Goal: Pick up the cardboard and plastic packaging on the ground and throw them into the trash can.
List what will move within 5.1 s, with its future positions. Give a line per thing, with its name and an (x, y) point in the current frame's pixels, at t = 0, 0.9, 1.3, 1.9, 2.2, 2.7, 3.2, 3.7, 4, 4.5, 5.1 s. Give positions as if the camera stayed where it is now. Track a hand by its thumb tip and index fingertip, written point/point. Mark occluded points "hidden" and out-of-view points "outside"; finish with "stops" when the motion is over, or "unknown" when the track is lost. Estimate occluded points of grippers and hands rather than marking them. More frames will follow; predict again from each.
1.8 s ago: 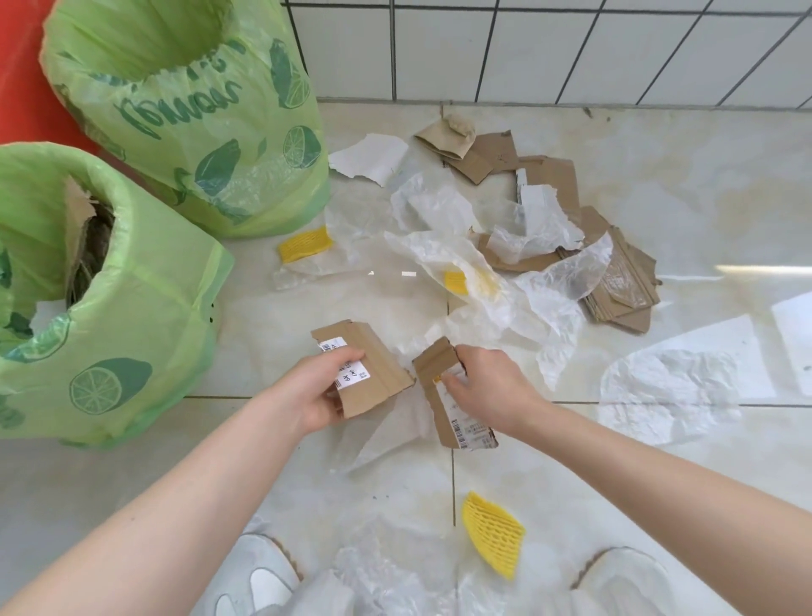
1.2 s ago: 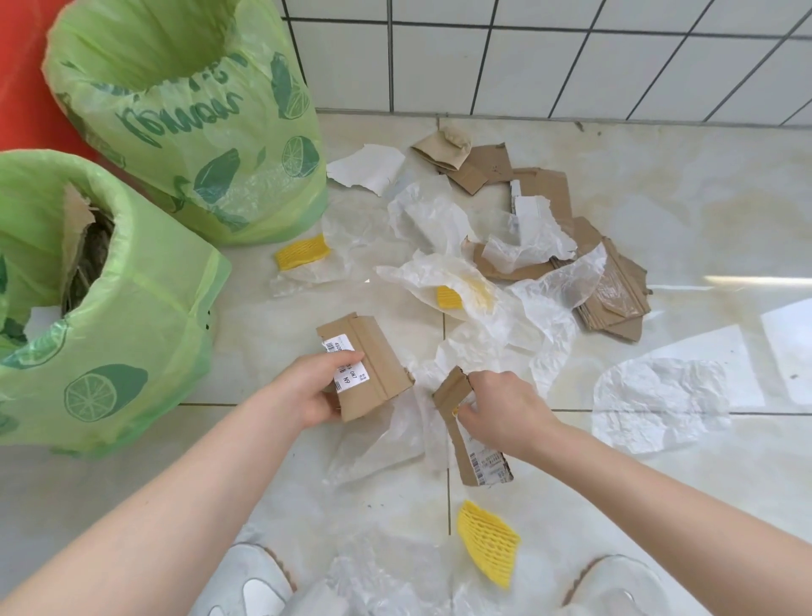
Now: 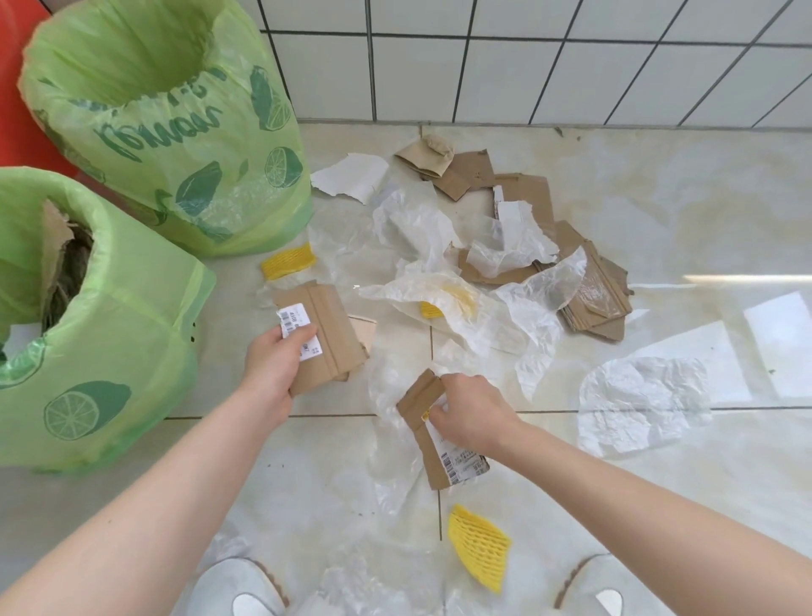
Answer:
cardboard pieces with small barcode label: (322, 337) (385, 282) (416, 282) (520, 268) (487, 210) (527, 275) (498, 297) (501, 272) (437, 240) (198, 265) outside
cardboard piece with large shipping label: (439, 432) (427, 387) (560, 285) (526, 381) (587, 321) (573, 324) (582, 334) (617, 320) (571, 323) (417, 294) (79, 228)
stack of taped cardboard scraps: (593, 287) (593, 287) (593, 287) (593, 287) (593, 287) (593, 287) (584, 257) (643, 249) (595, 232) (329, 189) outside
bent cardboard strip: (495, 273) (495, 273) (495, 273) (495, 273) (495, 273) (513, 270) (533, 267) (556, 264) (502, 183) (232, 137) outside
plastic wrap with yellow mesh: (444, 302) (383, 389) stops
pointed translucent plastic piece: (539, 311) (539, 311) (539, 311) (480, 362) stops
left hand: (314, 328)/(317, 322) (381, 272)/(378, 273) (418, 269)/(416, 266) (522, 247)/(531, 251) (488, 196)/(494, 201) (536, 258)/(522, 263) (512, 279)/(506, 273) (518, 258)/(496, 259) (447, 217)/(438, 218) (193, 246)/(146, 227) outside
right hand: (443, 404)/(445, 405) (449, 379)/(456, 381) (575, 258)/(568, 260) (539, 357)/(521, 346) (598, 287)/(601, 300) (565, 296)/(590, 290) (571, 299)/(590, 292) (614, 281)/(645, 290) (569, 279)/(593, 290) (382, 253)/(373, 184) (13, 128)/(4, 159)

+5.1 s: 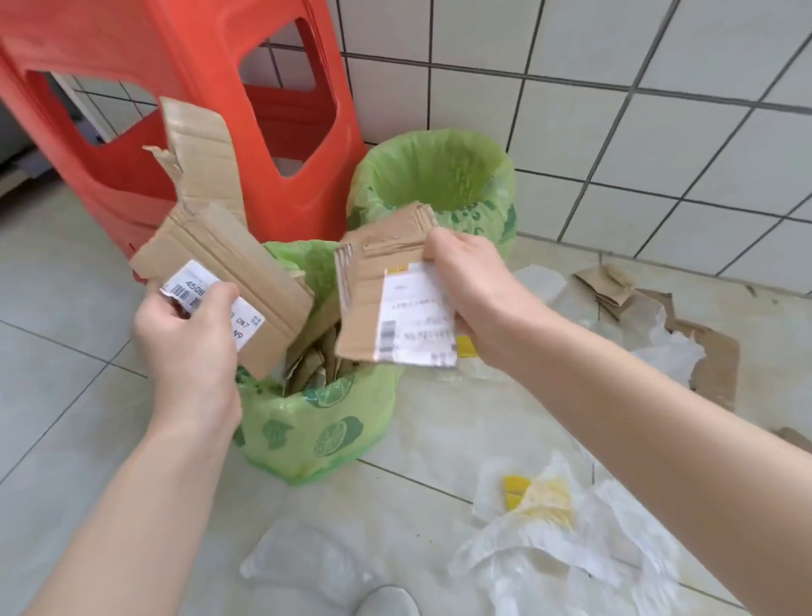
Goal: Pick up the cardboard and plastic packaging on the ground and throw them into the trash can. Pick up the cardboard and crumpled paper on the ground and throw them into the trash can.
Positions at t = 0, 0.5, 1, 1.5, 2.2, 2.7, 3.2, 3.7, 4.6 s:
cardboard pieces with small barcode label: (228, 286) (307, 346) (326, 350) (326, 350) hidden hidden hidden hidden hidden
cardboard piece with large shipping label: (396, 305) (332, 339) (337, 350) (337, 350) hidden hidden hidden hidden hidden
stack of taped cardboard scraps: (387, 235) (341, 330) hidden hidden hidden hidden hidden hidden hidden
bent cardboard strip: (203, 155) (336, 271) (357, 281) (357, 281) hidden hidden hidden hidden hidden
creased brown cardboard rectangle: (794, 439) (794, 439) (794, 439) (794, 439) (794, 439) (794, 439) (772, 484) (719, 501) (682, 450)
white card with flaps: hidden hidden hidden (612, 392) (612, 392) (612, 392) (606, 377) (560, 438) (550, 437)
thin clear plastic film: (598, 353) (598, 353) (598, 353) (598, 353) (584, 352) (527, 390) (523, 406) stops
left hand: (229, 285)/(212, 285) (312, 341)/(294, 316) (442, 360)/(457, 343) (532, 446)/(533, 418) (571, 419)/(580, 381) (566, 445)/(544, 433) (632, 451)/(631, 414) (577, 451)/(566, 438) (561, 458)/(542, 406)
right hand: (426, 249)/(404, 263) (337, 309)/(358, 318) (556, 373)/(544, 376) (656, 468)/(651, 448) (571, 496)/(547, 468) (705, 470)/(703, 448) (718, 535)/(734, 493) (710, 530)/(745, 486) (680, 463)/(693, 477)

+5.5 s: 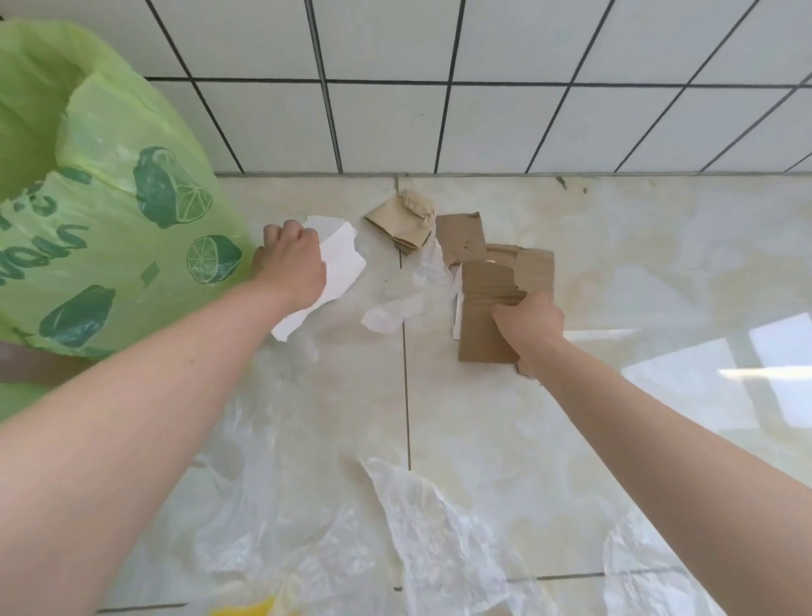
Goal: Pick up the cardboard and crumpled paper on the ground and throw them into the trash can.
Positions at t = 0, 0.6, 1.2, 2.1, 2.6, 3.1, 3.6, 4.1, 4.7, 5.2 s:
creased brown cardboard rectangle: (488, 311) (469, 330) (485, 333) (515, 307) (510, 251) (467, 239) (465, 241) (522, 260) (514, 317) (516, 317)
torn white paper sheet: (332, 248) (319, 236) (349, 310) (394, 254) (423, 218) (408, 207) (397, 203) (413, 229) (455, 263) (459, 262)
white card with flaps: (311, 290) (314, 293) (316, 346) (370, 285) (398, 237) (393, 228) (380, 222) (388, 246) (432, 280) (434, 278)
crumpled tan paper: (402, 218) (402, 218) (402, 218) (402, 218) hidden hidden hidden hidden (420, 230) (425, 227)
small brown cardboard square: (461, 238) (461, 238) (461, 238) (461, 238) (461, 238) (467, 240) (474, 242) (481, 244) hidden hidden
ragged white paper scrap: (458, 305) (450, 351) (471, 342) (502, 327) (484, 270) hidden hidden hidden hidden hidden
left hand: (313, 254)/(302, 240) (325, 277)/(306, 267) (340, 341)/(321, 326) (369, 273)/(352, 258) (399, 202)/(390, 218) (392, 205)/(390, 208) (377, 208)/(372, 209) (395, 233)/(388, 228) (438, 256)/(419, 243) (441, 256)/(426, 234)
right hand: (508, 307)/(510, 318) (477, 325)/(496, 308) (502, 322)/(503, 325) (534, 300)/(539, 299) (515, 250)/(519, 255) (458, 229)/(478, 232) (466, 233)/(482, 213) (515, 254)/(521, 246) (498, 295)/(540, 283) (492, 300)/(535, 282)

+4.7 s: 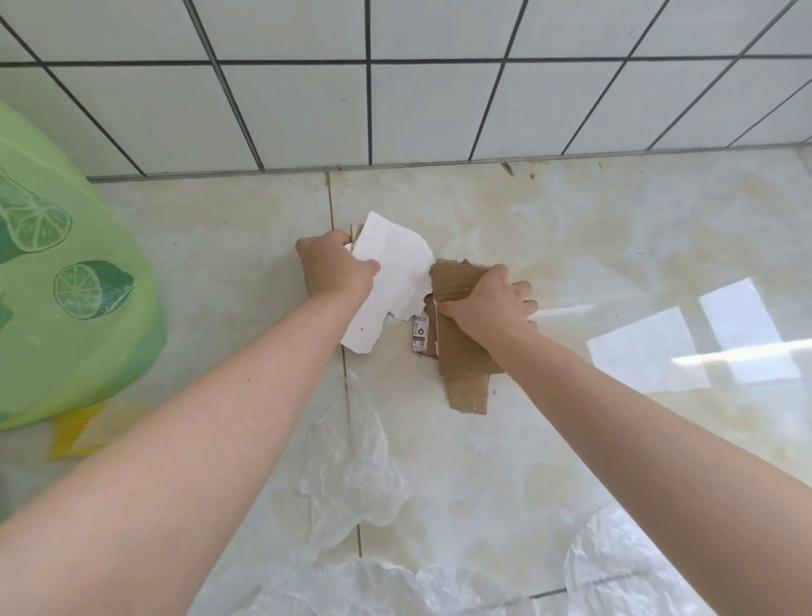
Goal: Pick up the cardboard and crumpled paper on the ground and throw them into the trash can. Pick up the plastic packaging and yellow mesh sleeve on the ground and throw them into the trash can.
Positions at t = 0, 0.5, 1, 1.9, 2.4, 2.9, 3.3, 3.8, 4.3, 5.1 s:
creased brown cardboard rectangle: (463, 320) (466, 320) (470, 320) (475, 261) (454, 306) (281, 432) outside hidden outside hidden
long L-shaped taped cardboard: (464, 381) (464, 381) (467, 382) (499, 312) (480, 359) (247, 414) outside hidden outside outside
torn white paper sheet: (396, 267) (399, 266) (410, 258) (422, 269) (325, 318) (128, 528) hidden hidden hidden hidden
white card with flaps: (374, 286) (376, 283) (383, 275) (390, 270) (291, 330) (70, 570) hidden hidden hidden hidden
crumpled tan paper: (354, 232) (360, 229) hidden hidden (287, 260) outside hidden hidden hidden hidden
left hand: (375, 261)/(354, 247) (378, 261)/(361, 237) (395, 262)/(390, 241) (409, 254)/(396, 241) (309, 299)/(305, 267) (86, 523)/(70, 500) unknown
right hand: (443, 299)/(487, 282) (438, 305)/(483, 281) (445, 300)/(482, 277) (455, 248)/(459, 212) (469, 285)/(453, 240) (298, 447)/(281, 429) outside unknown

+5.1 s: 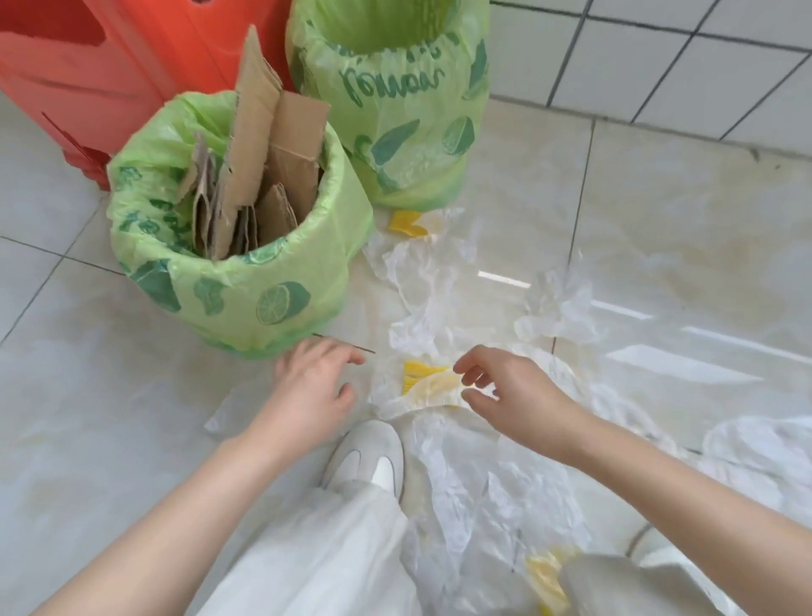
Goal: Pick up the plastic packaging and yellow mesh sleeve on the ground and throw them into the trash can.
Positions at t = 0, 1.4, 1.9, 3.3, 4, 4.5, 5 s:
yellow mesh sleeve: (549, 578) (549, 578) (549, 578) (542, 478) hidden hidden (577, 479)
yellow mesh sleeve: hidden outside outside outside outside outside (618, 488)
clear plastic bag: (241, 409) (394, 392) (512, 510) (476, 524) (371, 525) (405, 485) (491, 426)
crinkled clear plastic sheet: hidden (589, 474) (625, 431) (625, 431) (625, 431) (625, 431) (571, 430)
left hand: (349, 379)/(361, 356) (375, 344)/(379, 354) (525, 515)/(520, 467) (457, 461)/(475, 474) (400, 491)/(407, 477) (431, 427)/(430, 423) (475, 416)/(486, 413)
right hand: (465, 387)/(454, 369) (581, 399)/(582, 399) (544, 550)/(544, 471) (576, 511)/(558, 482) outside (491, 584)/(484, 582) (607, 496)/(591, 471)

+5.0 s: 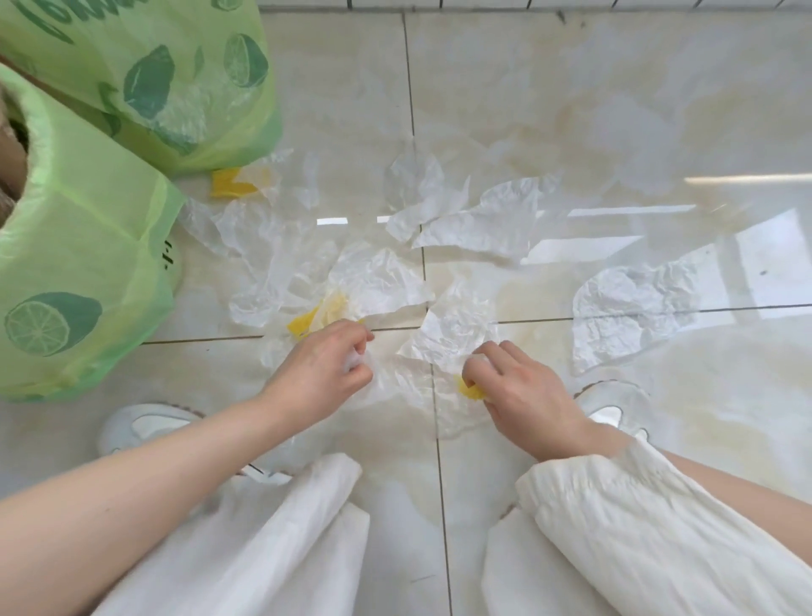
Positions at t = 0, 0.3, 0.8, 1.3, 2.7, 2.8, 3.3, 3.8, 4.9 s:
yellow mesh sleeve: (472, 387) (469, 348) (437, 357) (437, 361) (440, 218) (441, 173) (409, 172) (392, 144) outside
yellow mesh sleeve: (472, 387) (471, 346) (431, 357) (428, 361) (420, 188) (420, 140) (391, 143) (365, 101) outside
clear plastic bag: (345, 375) (337, 370) (317, 410) (307, 413) (306, 258) (276, 244) (272, 247) (262, 214) outside
crinkled clear plastic sheet: (450, 345) (445, 363) (423, 356) (427, 351) (423, 225) (422, 191) (406, 179) (390, 182) outside
thin clear plastic film: (269, 260) (269, 260) (269, 260) (269, 260) (269, 260) (269, 260) (285, 234) (290, 220) outside
left hand: (357, 367)/(357, 361) (341, 362)/(362, 354) (307, 439)/(341, 384) (311, 429)/(310, 415) (319, 272)/(301, 247) (281, 255)/(265, 243) (276, 261)/(248, 238) (248, 230)/(240, 199) outside
right hand: (503, 392)/(478, 376) (486, 362)/(471, 318) (444, 400)/(430, 332) (484, 374)/(442, 342) (462, 239)/(432, 185) (459, 200)/(436, 151) (428, 194)/(419, 173) (413, 162)/(401, 147) outside

